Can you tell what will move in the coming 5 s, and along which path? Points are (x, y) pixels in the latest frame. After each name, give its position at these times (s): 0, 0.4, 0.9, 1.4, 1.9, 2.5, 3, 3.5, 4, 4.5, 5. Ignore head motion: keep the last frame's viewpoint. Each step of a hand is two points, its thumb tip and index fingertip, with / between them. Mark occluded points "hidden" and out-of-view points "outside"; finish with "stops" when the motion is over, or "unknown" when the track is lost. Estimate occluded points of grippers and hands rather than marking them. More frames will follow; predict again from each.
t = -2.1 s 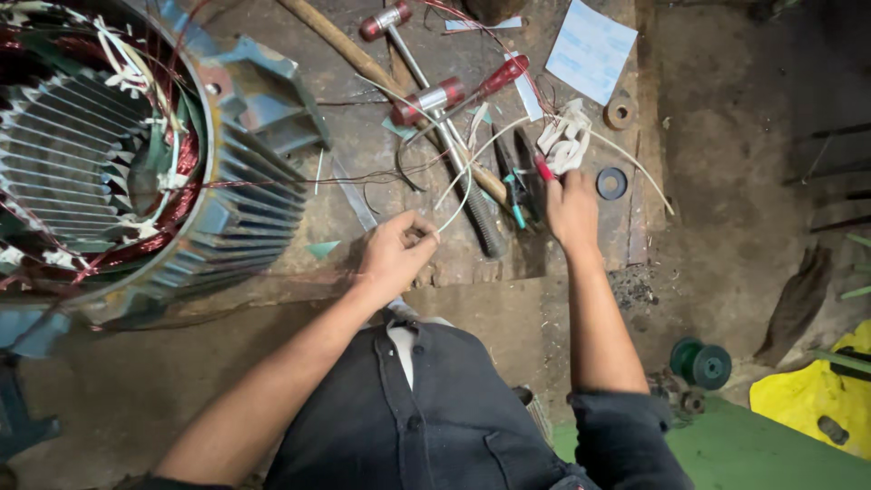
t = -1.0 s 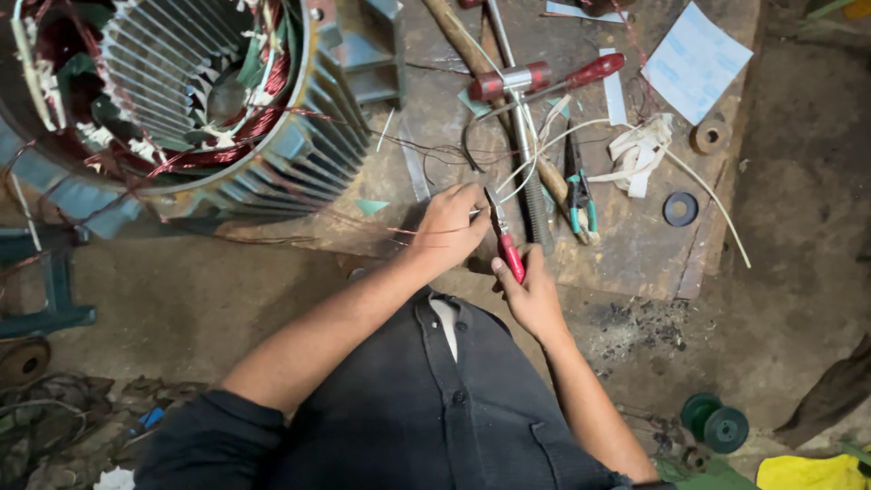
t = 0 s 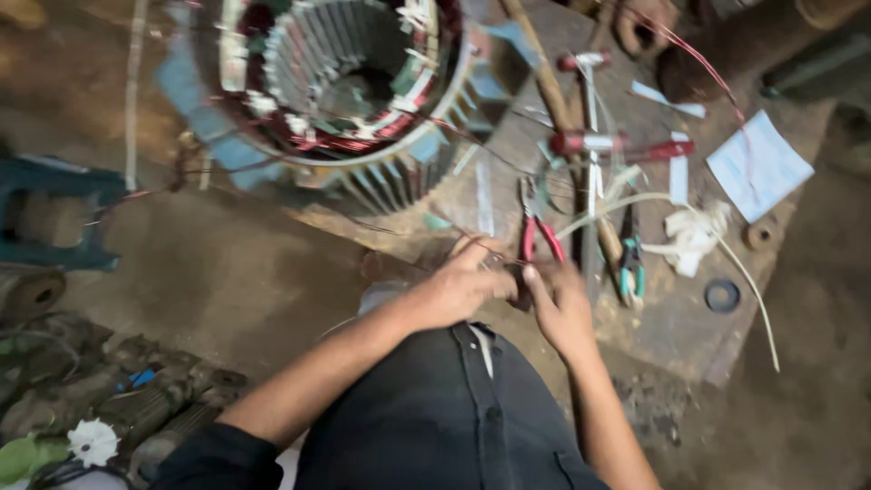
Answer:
short pale green sleeve piece: hidden (494, 264) (499, 308) (518, 331) (448, 299) (397, 285) (378, 265) (385, 258) (392, 254) (392, 248) (406, 258)
twisted copper lead wire: hidden hidden hidden hidden outside outside (55, 126) (41, 46) outside outside (42, 22)
left hand: (497, 293)/(506, 290) (427, 322)/(447, 307) (239, 121)/(256, 93) outside outside outside (131, 127)/(121, 98) (128, 67)/(110, 50) outside outside (145, 79)/(124, 46)
right hand: (530, 278)/(533, 272) (493, 282)/(486, 291) (495, 340)/(501, 339) (497, 359)/(492, 357) (396, 309)/(399, 298) (360, 295)/(359, 283) (346, 277)/(353, 267) (355, 274)/(363, 264) (363, 270)/(370, 261) (362, 266)/(367, 255) (376, 274)/(380, 266)

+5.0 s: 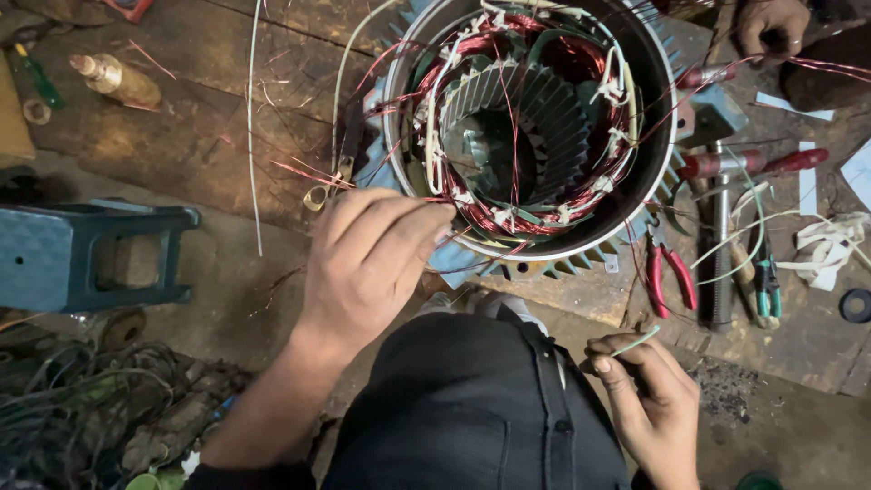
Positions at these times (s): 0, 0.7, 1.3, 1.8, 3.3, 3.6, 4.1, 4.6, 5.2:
short pale green sleeve piece: (634, 342) (719, 304) (758, 265) (809, 295) (822, 361) (561, 331) (600, 257) (636, 169) (631, 128)
twisted copper lead wire: hidden hidden hidden (582, 339) (540, 214) (533, 211) (487, 146) (489, 154) (479, 206)
left hand: (443, 226)/(443, 207) (556, 260)/(551, 234) (580, 184)/(553, 183) (617, 306)/(595, 289) (560, 206)/(543, 199) (552, 208)/(537, 197) (552, 205)/(544, 200) (554, 204)/(545, 197) (556, 201)/(546, 193)
right hand: (601, 358)/(603, 349) (680, 321)/(680, 307) (729, 293)/(729, 280) (774, 322)/(766, 311) (750, 350)/(760, 336) (611, 343)/(627, 319) (629, 263)/(643, 237) (671, 187)/(682, 176) (664, 139)/(671, 123)

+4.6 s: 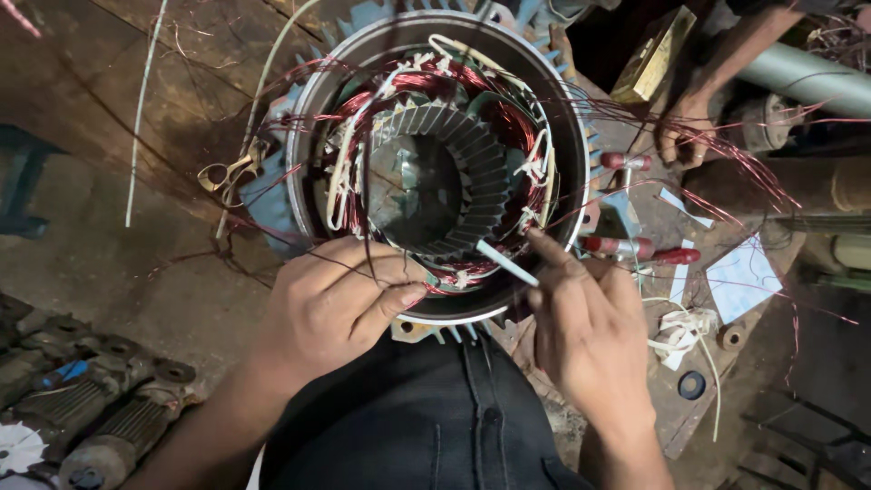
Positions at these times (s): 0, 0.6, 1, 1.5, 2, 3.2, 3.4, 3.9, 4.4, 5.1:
short pale green sleeve piece: (509, 264) (516, 222) (538, 198) (598, 143) hidden (605, 384) (601, 386) (579, 389) (515, 387) outside
twisted copper lead wire: (366, 218) (343, 271) (390, 211) (368, 193) (391, 240) (383, 360) (360, 364) (364, 355) (329, 348) (683, 451)
left hand: (420, 286)/(413, 276) (422, 283)/(414, 272) (421, 283)/(417, 274) (418, 285)/(410, 281) (419, 285)/(409, 276) (371, 380)/(370, 369) (354, 384)/(352, 369) (352, 362)/(351, 349) (326, 364)/(324, 340) (642, 464)/(658, 441)
right hand: (535, 288)/(544, 284) (541, 242)/(549, 229) (563, 220)/(562, 222) (595, 175)/(584, 196) (868, 323)/(844, 321) (596, 410)/(596, 401) (590, 407)/(589, 401) (563, 410)/(565, 403) (504, 402)/(508, 394) outside

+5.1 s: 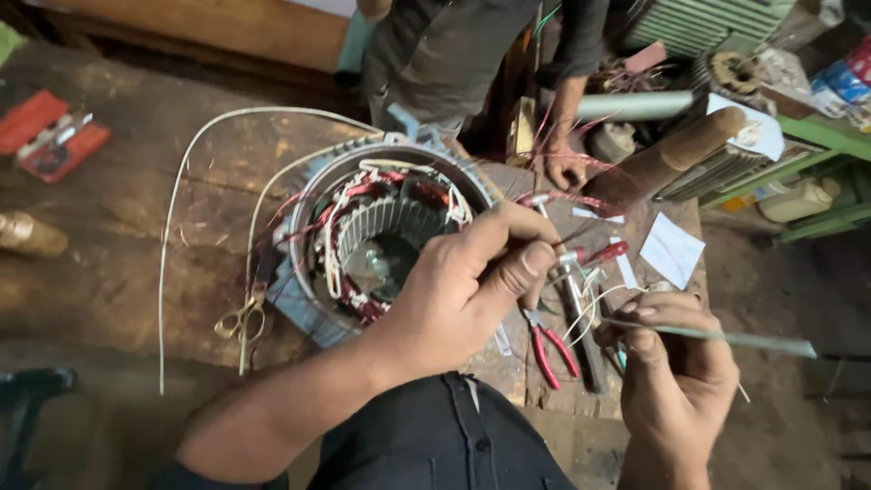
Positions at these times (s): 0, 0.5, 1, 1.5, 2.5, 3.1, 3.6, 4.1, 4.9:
short pale green sleeve piece: (721, 336) (807, 292) (816, 246) (815, 252) (757, 219) (603, 252) (527, 270) (527, 259) (445, 303)
twisted copper lead wire: (558, 245) (616, 236) (601, 260) (601, 268) (595, 276) (535, 267) (466, 280) (511, 264) (477, 303)
left hand: (545, 259)/(551, 251) (605, 224)/(644, 253) (634, 260)/(632, 268) (641, 265)/(642, 278) (587, 281)/(572, 270) (534, 274)/(521, 263) (479, 284)/(468, 277) (491, 284)/(497, 252) (420, 303)/(429, 295)
right hand: (642, 333)/(648, 323) (716, 275)/(747, 286) (717, 247)/(736, 250) (709, 259)/(724, 265) (646, 278)/(642, 264) (562, 277)/(563, 273) (504, 278)/(499, 283) (597, 242)/(568, 251) (647, 302)/(637, 286)

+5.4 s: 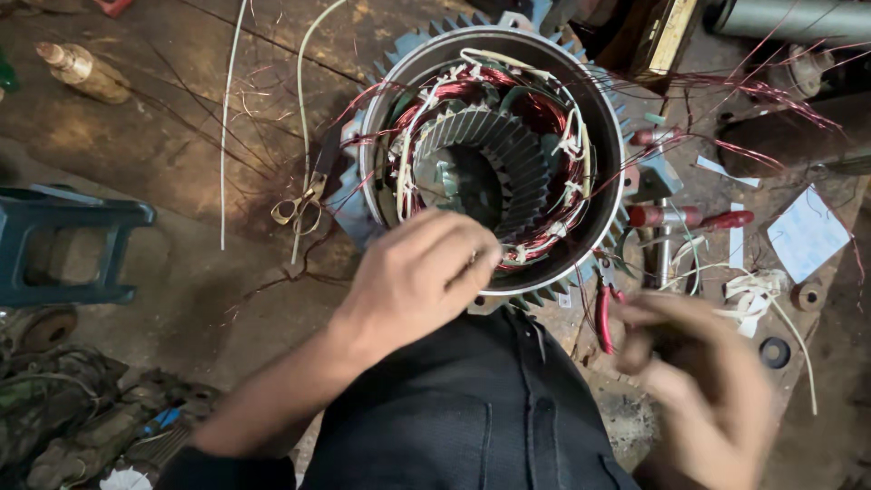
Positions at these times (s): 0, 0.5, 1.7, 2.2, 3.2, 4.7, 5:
long cream sleeving: (755, 279) (755, 279) (755, 279) (755, 279) (755, 279) (718, 269) (711, 266)
twisted copper lead wire: (479, 259) (490, 250) (481, 239) (663, 211) hidden hidden hidden
left hand: (497, 261)/(489, 248) (488, 241)/(477, 233) (484, 237)/(469, 211) (486, 243)/(472, 216) (474, 305)/(457, 295) (609, 296)/(609, 282) (613, 292)/(605, 280)
right hand: (650, 352)/(657, 316) (513, 341)/(528, 321) (503, 344)/(515, 329) (554, 299)/(568, 288) (701, 353)/(709, 352) (596, 332)/(602, 312) (587, 327)/(589, 311)

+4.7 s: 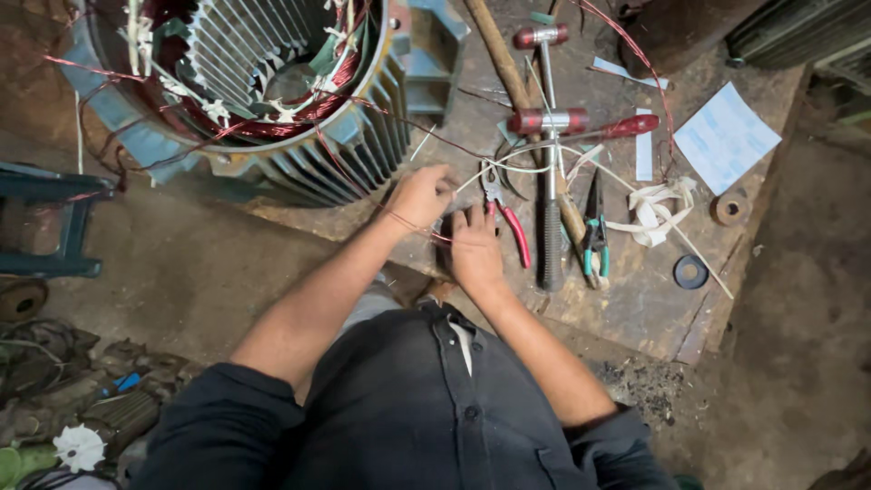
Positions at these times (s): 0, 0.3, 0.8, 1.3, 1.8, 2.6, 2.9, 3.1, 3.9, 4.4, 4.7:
long cream sleeving: (599, 166) (598, 167) (588, 179) (588, 182) (590, 185) (591, 196) (594, 203) stops
short cream sleeve piece: hidden hidden hidden hidden hidden hidden hidden hidden (608, 231) (439, 223) (338, 182)
flat steel blade: hidden hidden (457, 209) (449, 210) (450, 212) (452, 219) (455, 213) (450, 210) (401, 174) (401, 174) hidden
left hand: (458, 191)/(460, 177) (463, 186)/(457, 175) (437, 204)/(436, 196) (443, 200)/(447, 191) (445, 199)/(449, 192) (447, 195)/(449, 192) (448, 199)/(449, 194) (471, 224)/(468, 218) (267, 5)/outside (250, 12)/outside (228, 43)/(234, 27)
right hand: (452, 233)/(456, 211) (448, 231)/(449, 213) (484, 246)/(489, 214) (475, 236)/(466, 199) (488, 243)/(467, 199) (481, 249)/(473, 209) (485, 236)/(485, 201) (492, 251)/(495, 212) (575, 227)/(572, 218) (408, 193)/(420, 180) (295, 135)/(339, 124)

